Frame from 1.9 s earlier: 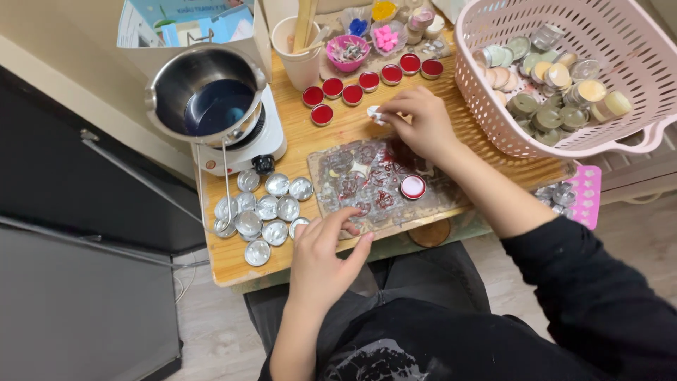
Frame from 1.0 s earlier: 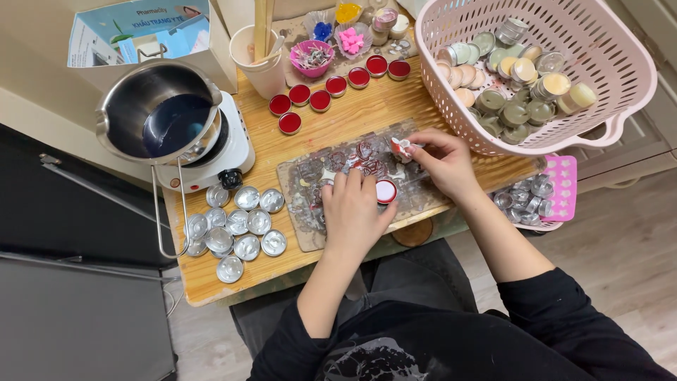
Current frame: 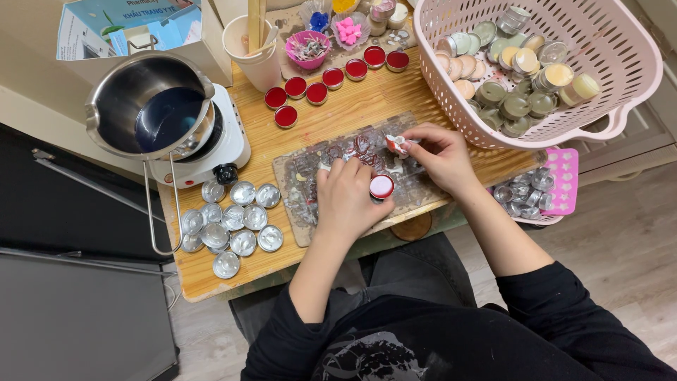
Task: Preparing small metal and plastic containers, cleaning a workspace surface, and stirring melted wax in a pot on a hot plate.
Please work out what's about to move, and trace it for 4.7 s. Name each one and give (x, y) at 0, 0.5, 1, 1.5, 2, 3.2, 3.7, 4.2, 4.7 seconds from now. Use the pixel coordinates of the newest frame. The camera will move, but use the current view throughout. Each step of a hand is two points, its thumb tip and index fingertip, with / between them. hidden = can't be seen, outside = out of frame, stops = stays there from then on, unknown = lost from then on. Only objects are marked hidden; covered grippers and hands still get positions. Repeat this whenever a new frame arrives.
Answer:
red wax tealight tin: (381, 186) (378, 176) (359, 138) (344, 103) (347, 92) (347, 99) stops
red-stained white tissue: (397, 144) (397, 144) (394, 143) (392, 145) (391, 145) (362, 190) (350, 197) (355, 206) (364, 210)
left hand: (387, 200)/(370, 182) (381, 191)/(367, 169) (363, 151)/(350, 132) (350, 111)/(335, 97) (355, 104)/(336, 91) (358, 211)/(352, 197) (339, 206)/(345, 205) (343, 210)/(350, 218) (349, 208)/(353, 224)
right hand: (406, 146)/(401, 140) (406, 145)/(402, 138) (404, 146)/(399, 139) (402, 147)/(397, 139) (399, 147)/(394, 141) (376, 182)/(369, 171) (354, 211)/(363, 191) (379, 195)/(369, 170) (384, 190)/(363, 192)

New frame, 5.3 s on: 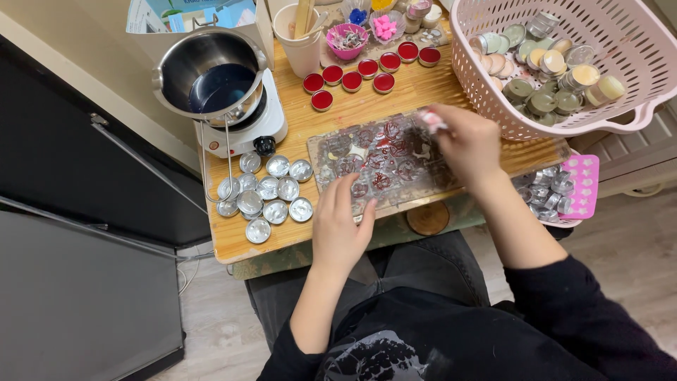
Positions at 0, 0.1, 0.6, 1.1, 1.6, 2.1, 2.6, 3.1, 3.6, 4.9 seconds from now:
red-stained white tissue: (431, 121) (411, 131) (429, 110) (417, 120) (437, 101) (380, 139) (387, 135) (384, 146) (386, 149) (374, 162)
wax-stained grey work mat: (385, 164) (385, 164) (387, 162) (377, 149) (391, 152) (399, 145) stops
left hand: (373, 200)/(355, 176) (375, 204)/(352, 171) (373, 206)/(340, 169) (371, 201)/(332, 161) (380, 203)/(346, 159) (384, 204)/(336, 158) (383, 203)/(335, 158) (384, 204)/(335, 158) (384, 204)/(336, 157) (382, 211)/(335, 145)
right hand: (434, 119)/(431, 105) (418, 130)/(409, 119) (429, 110)/(432, 105) (417, 123)/(418, 116) (429, 100)/(435, 88) (392, 157)/(381, 136) (400, 153)/(387, 135) (395, 172)/(377, 145) (404, 178)/(379, 152) (382, 192)/(368, 163)

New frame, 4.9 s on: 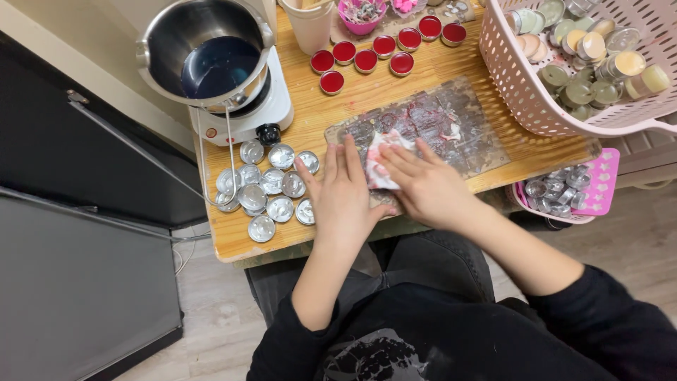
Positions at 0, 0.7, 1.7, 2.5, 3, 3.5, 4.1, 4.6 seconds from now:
red-stained white tissue: (386, 159) (402, 175) (420, 105) (434, 132) (430, 127) (418, 137) (424, 149) (415, 156)
right hand: (394, 192)/(379, 159) (411, 209)/(392, 176) (422, 133)/(415, 113) (443, 155)/(426, 148) (435, 154)/(421, 130) (423, 166)/(411, 141) (433, 180)/(417, 154) (425, 187)/(405, 160)

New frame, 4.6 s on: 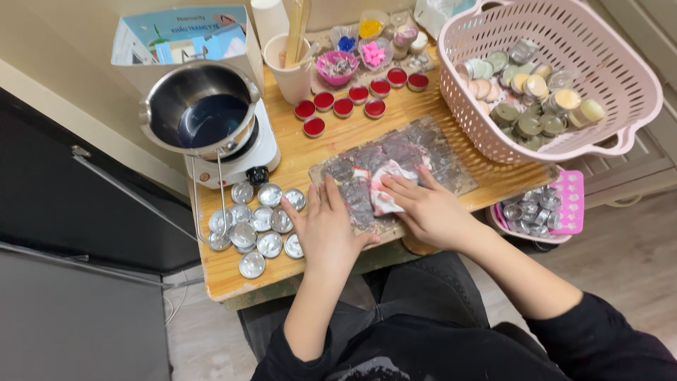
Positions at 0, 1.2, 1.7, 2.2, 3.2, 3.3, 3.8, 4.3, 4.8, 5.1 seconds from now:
red-stained white tissue: (389, 186) (400, 184) (442, 142) (420, 164) (417, 157) (416, 158) (417, 151) (423, 159) (419, 155) (420, 153)
right hand: (401, 214)/(381, 190) (416, 199)/(398, 193) (459, 161)/(446, 131) (430, 174)/(425, 158) (424, 171)/(428, 154) (423, 174)/(429, 156) (421, 167)/(429, 152) (432, 173)/(432, 154) (429, 169)/(426, 153) (429, 169)/(426, 151)

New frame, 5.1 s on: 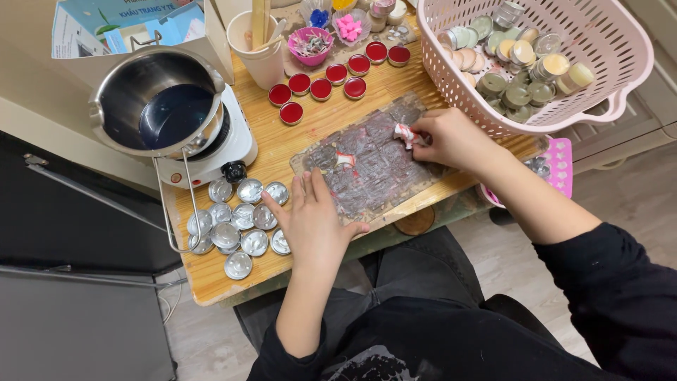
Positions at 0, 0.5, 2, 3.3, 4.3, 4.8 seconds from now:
red-stained white tissue: (406, 134) (404, 129) (403, 129) (395, 120) (396, 139) (369, 180)
left hand: (366, 230)/(312, 171) (366, 229)/(313, 173) (366, 228)/(313, 170) (365, 231)/(311, 176) (363, 223)/(324, 165) (375, 205)/(356, 168)
right hand: (416, 151)/(412, 132) (413, 145)/(414, 129) (417, 141)/(415, 131) (407, 131)/(407, 122) (408, 136)/(395, 130) (379, 179)/(363, 172)

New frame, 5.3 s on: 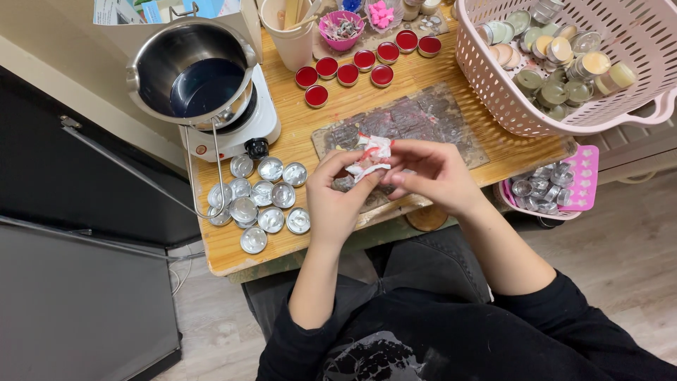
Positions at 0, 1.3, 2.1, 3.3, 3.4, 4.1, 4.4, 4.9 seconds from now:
red-stained white tissue: (370, 158) (368, 140) (365, 138) (377, 117) (376, 137) (370, 108) (355, 123) (366, 120)
left hand: (377, 173)/(368, 156) (361, 196)/(339, 163) (361, 197)/(337, 157) (359, 202)/(336, 161) (359, 201)/(337, 162) (361, 200)/(338, 161) (362, 201)/(339, 162) (364, 197)/(338, 152)
right hand: (399, 178)/(387, 148) (379, 139)/(376, 131) (370, 148)/(378, 138) (380, 126)/(383, 116) (380, 142)/(380, 131) (375, 113)/(377, 105) (357, 132)/(368, 128) (370, 125)/(369, 116)

